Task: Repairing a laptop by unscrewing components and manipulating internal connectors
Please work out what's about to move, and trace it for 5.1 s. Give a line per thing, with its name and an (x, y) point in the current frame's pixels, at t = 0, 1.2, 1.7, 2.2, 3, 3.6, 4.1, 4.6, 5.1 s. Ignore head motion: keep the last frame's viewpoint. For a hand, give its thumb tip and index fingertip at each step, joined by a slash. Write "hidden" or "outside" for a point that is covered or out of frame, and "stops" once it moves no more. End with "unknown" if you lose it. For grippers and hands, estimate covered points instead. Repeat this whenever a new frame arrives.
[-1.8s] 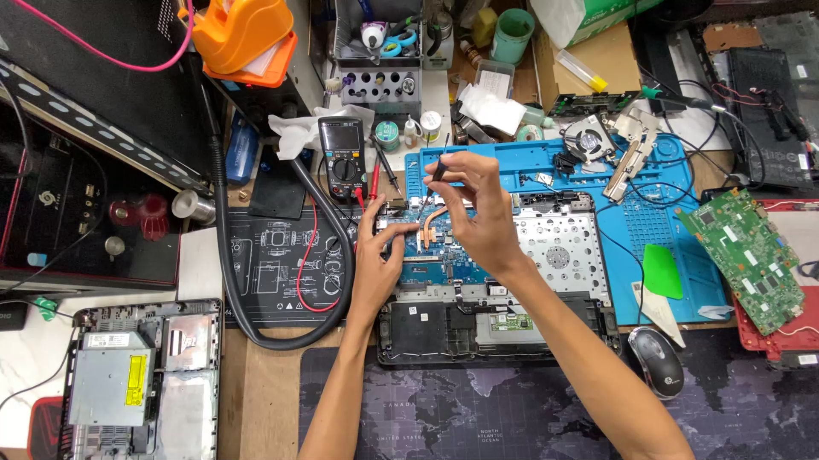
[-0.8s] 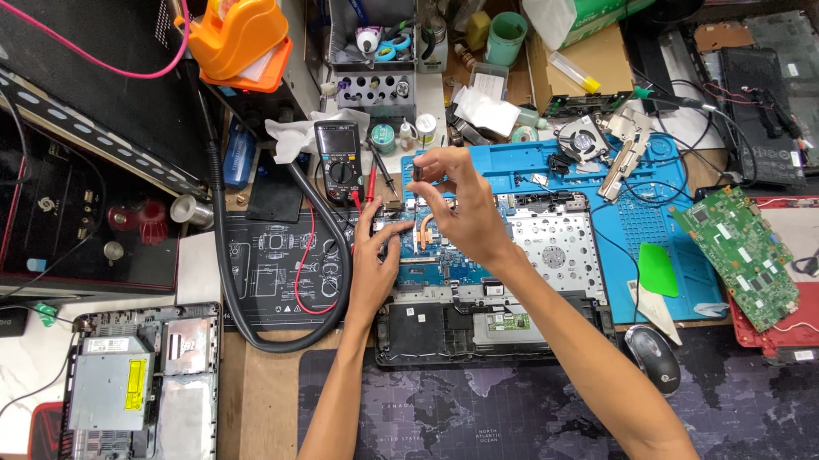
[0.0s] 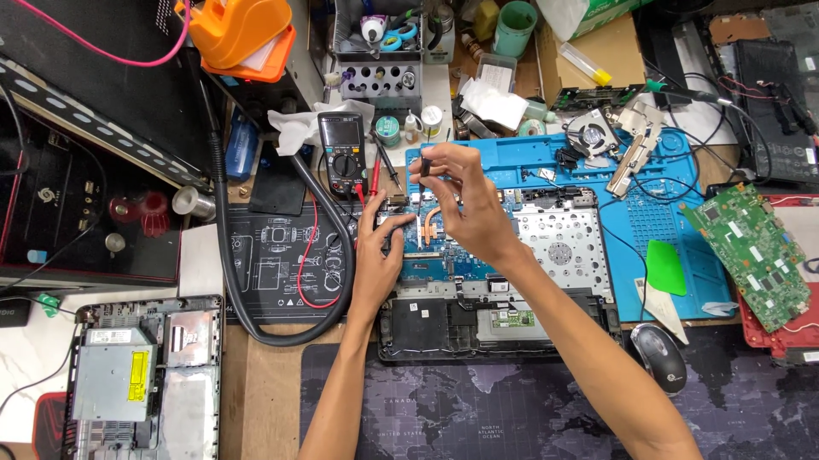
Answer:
dark blue-handled screwdriver: (424, 178) (425, 177) (419, 177) (422, 183) (469, 200) (459, 201) (461, 201) (455, 200) (451, 207)
left hand: (397, 230)/(417, 212) (399, 233)/(419, 212) (400, 234)/(419, 211) (400, 232)/(418, 209) (428, 240)/(437, 229) stops
right hand: (428, 179)/(427, 150) (417, 177)/(428, 157) (417, 171)/(416, 153) (425, 182)/(426, 161) (476, 198)/(487, 177) (458, 200)/(465, 183) (452, 205)/(470, 188) (451, 202)/(455, 184) (446, 212)/(448, 191)

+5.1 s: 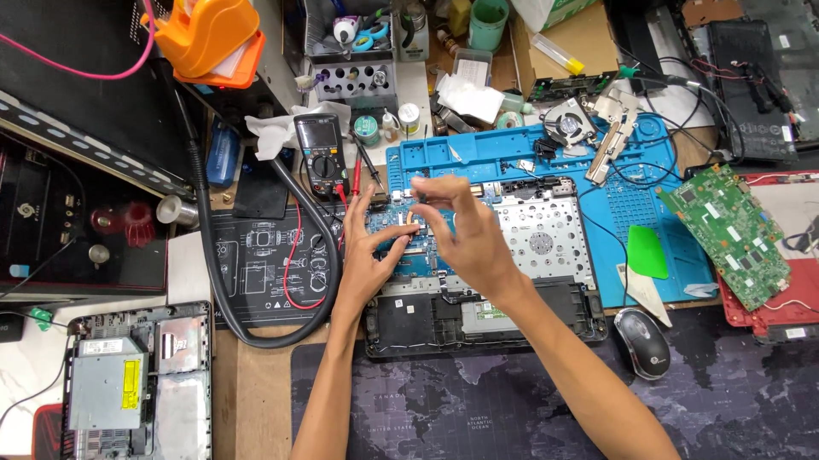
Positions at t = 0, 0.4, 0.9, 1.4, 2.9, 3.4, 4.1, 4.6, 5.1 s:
dark blue-handled screwdriver: (424, 202) (481, 174) (535, 177) (572, 190) (533, 215) (435, 170) (300, 96) hidden hidden
left hand: (406, 237)/(418, 225) (406, 237)/(417, 226) (406, 236)/(417, 226) (401, 234)/(416, 225) (365, 255)/(371, 233) (368, 255)/(371, 234) stops
right hand: (419, 207)/(419, 186) (468, 180)/(498, 152) (541, 190)/(530, 173) (553, 189)/(549, 179) (546, 192)/(547, 181) (443, 169)/(461, 139) (310, 104)/(309, 94) (318, 111)/(308, 103) (375, 108)/(375, 77)

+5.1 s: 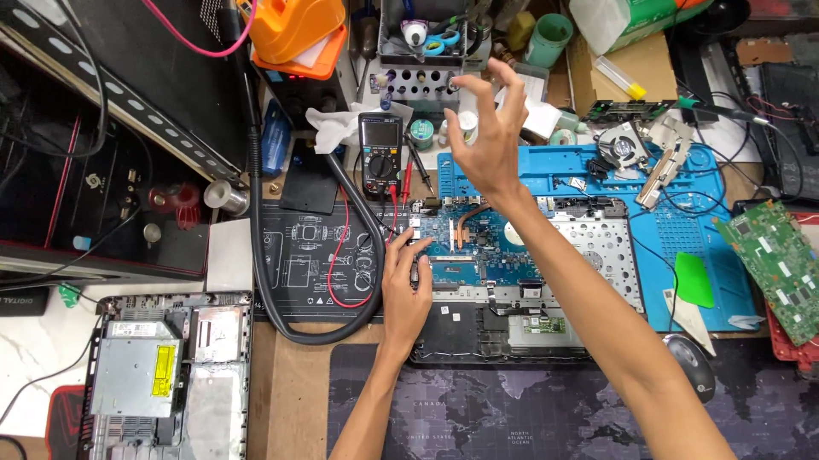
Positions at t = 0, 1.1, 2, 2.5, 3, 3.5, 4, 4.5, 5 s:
metal tweezers: hidden hidden (536, 291) (525, 303) (525, 308) (525, 308) (527, 310) stops
left hand: (423, 259)/(433, 241) (425, 261)/(435, 244) (482, 305)/(490, 280) (477, 297)/(486, 277) (485, 287)/(488, 279) (490, 280)/(489, 280) (489, 309)/(492, 287) (488, 311)/(492, 290) (485, 312)/(495, 294)
right hand: (448, 112)/(457, 81) (555, 161)/(539, 155) (552, 301)/(528, 290) (539, 308)/(526, 300) (539, 318)/(529, 312) (541, 318)/(531, 312) (541, 319)/(530, 315) stops

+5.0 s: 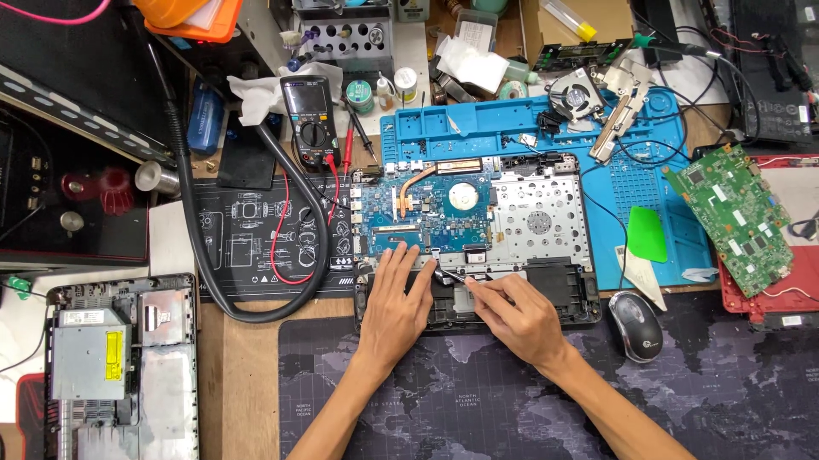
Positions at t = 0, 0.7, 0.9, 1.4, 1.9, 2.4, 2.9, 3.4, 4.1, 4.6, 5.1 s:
metal tweezers: (466, 282) (466, 280) (467, 281) (465, 279) (467, 278) (421, 279) (385, 274) (383, 275) (385, 262) stops
left hand: (426, 282)/(434, 262) (426, 282)/(434, 261) (426, 282)/(434, 261) (439, 284)/(439, 250) (443, 287)/(439, 255) (346, 276)/(353, 266) (349, 277)/(355, 268) (349, 277)/(357, 268) (350, 279)/(356, 269) (352, 278)/(356, 268) (353, 266)/(358, 263)
right hand: (481, 288)/(469, 288) (480, 288)/(469, 286) (480, 287)/(468, 287) (483, 287)/(468, 284) (483, 286)/(470, 280) (434, 288)/(423, 284) (402, 279)/(389, 275) (399, 281)/(390, 279) (399, 269)/(393, 269) stops

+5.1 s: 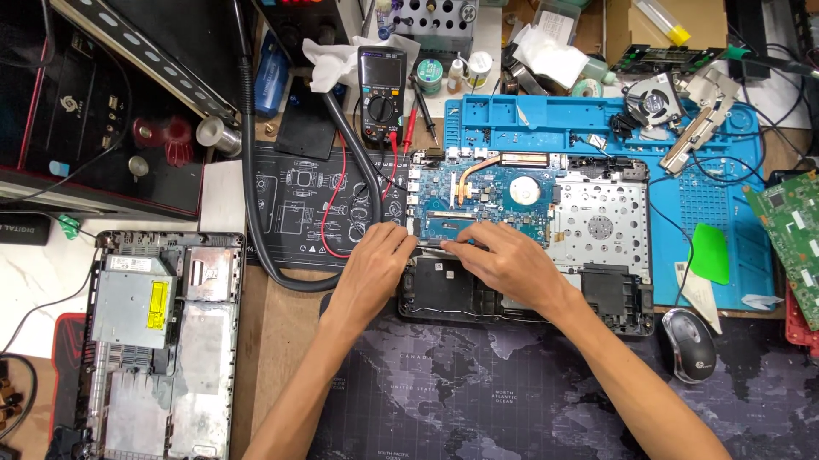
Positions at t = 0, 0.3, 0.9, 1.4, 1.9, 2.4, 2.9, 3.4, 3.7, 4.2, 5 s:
metal tweezers: (443, 248) (442, 247) (442, 246) (451, 251) (456, 258) (578, 264) (576, 258) (571, 262) (570, 263) (569, 260) (580, 256)
left hand: (406, 248)/(411, 244) (406, 248)/(412, 243) (406, 249)/(411, 248) (408, 246)/(412, 248) (407, 246)/(410, 250) (474, 257)/(475, 246) (525, 273)/(530, 251) (523, 271)/(530, 252) (521, 271)/(530, 253) (519, 273)/(535, 257) (528, 257)/(519, 249)
right hand: (458, 254)/(451, 252) (460, 253)/(451, 251) (457, 254)/(450, 252) (471, 263)/(465, 258) (473, 268)/(469, 259) (586, 274)/(582, 264) (594, 265)/(584, 258) (585, 270)/(574, 265) (584, 271)/(572, 266) (584, 269)/(571, 263) (598, 262)/(589, 254)

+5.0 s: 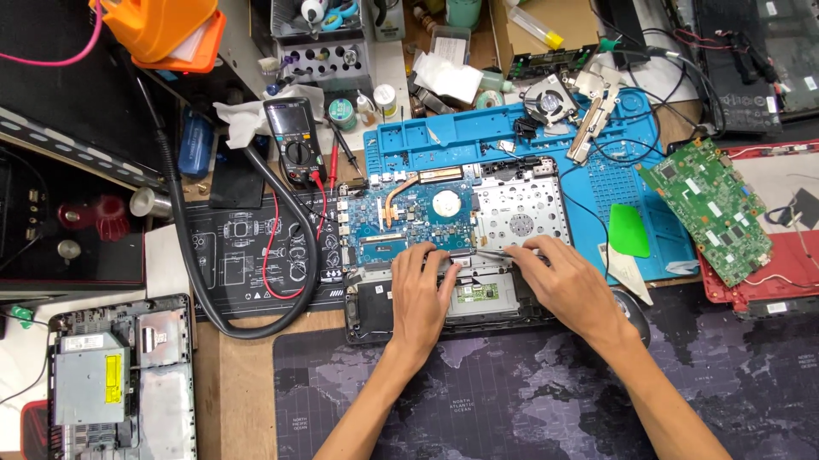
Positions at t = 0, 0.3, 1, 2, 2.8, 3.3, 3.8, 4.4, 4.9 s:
metal tweezers: (504, 256) (529, 238) (530, 222) (493, 249) (492, 248) (492, 252) (492, 253) (489, 254) (487, 248)
right hand: (521, 259)/(511, 253) (534, 256)/(519, 243) (516, 238)/(511, 229) (483, 251)/(486, 247) (480, 252)/(485, 248) (479, 254)/(482, 253) (480, 253)/(482, 253) (479, 253)/(481, 254) (484, 251)/(480, 245)

